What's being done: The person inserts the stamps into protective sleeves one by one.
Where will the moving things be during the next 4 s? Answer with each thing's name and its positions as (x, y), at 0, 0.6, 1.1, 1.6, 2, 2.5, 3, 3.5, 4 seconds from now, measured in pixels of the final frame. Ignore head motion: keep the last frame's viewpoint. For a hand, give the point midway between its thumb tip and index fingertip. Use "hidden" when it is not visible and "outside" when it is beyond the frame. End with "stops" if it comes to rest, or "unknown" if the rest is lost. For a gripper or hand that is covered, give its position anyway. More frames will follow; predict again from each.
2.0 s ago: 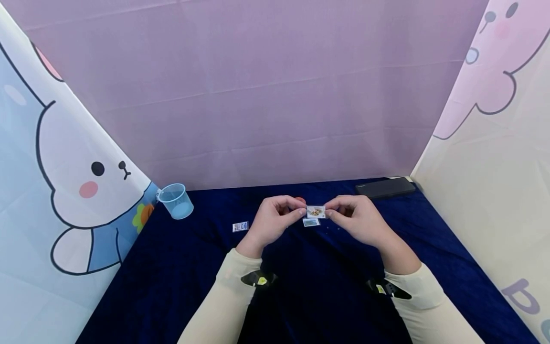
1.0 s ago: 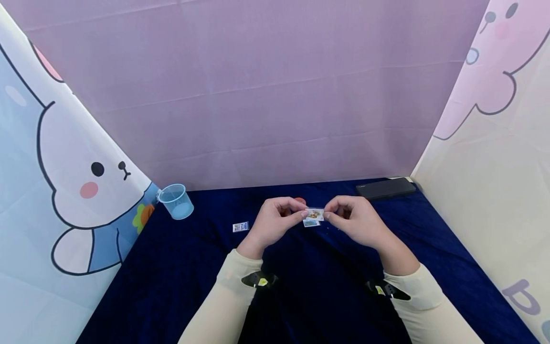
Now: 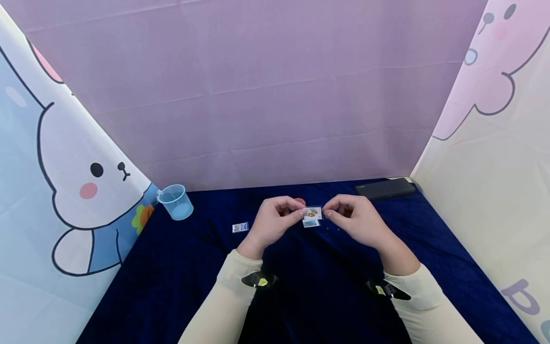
white stamp with orange picture: (313, 213) (315, 213) (318, 210) (326, 213) (331, 216) (337, 221) (341, 223) stops
clear plastic stamp sleeve: (313, 213) (315, 213) (318, 210) (326, 213) (331, 216) (337, 221) (341, 223) stops
left hand: (304, 211) (306, 212) (311, 209) (320, 212) (325, 214) (330, 219) (334, 221) stops
right hand: (322, 212) (324, 213) (334, 208) (360, 216) (372, 221) (386, 221) (386, 224) stops

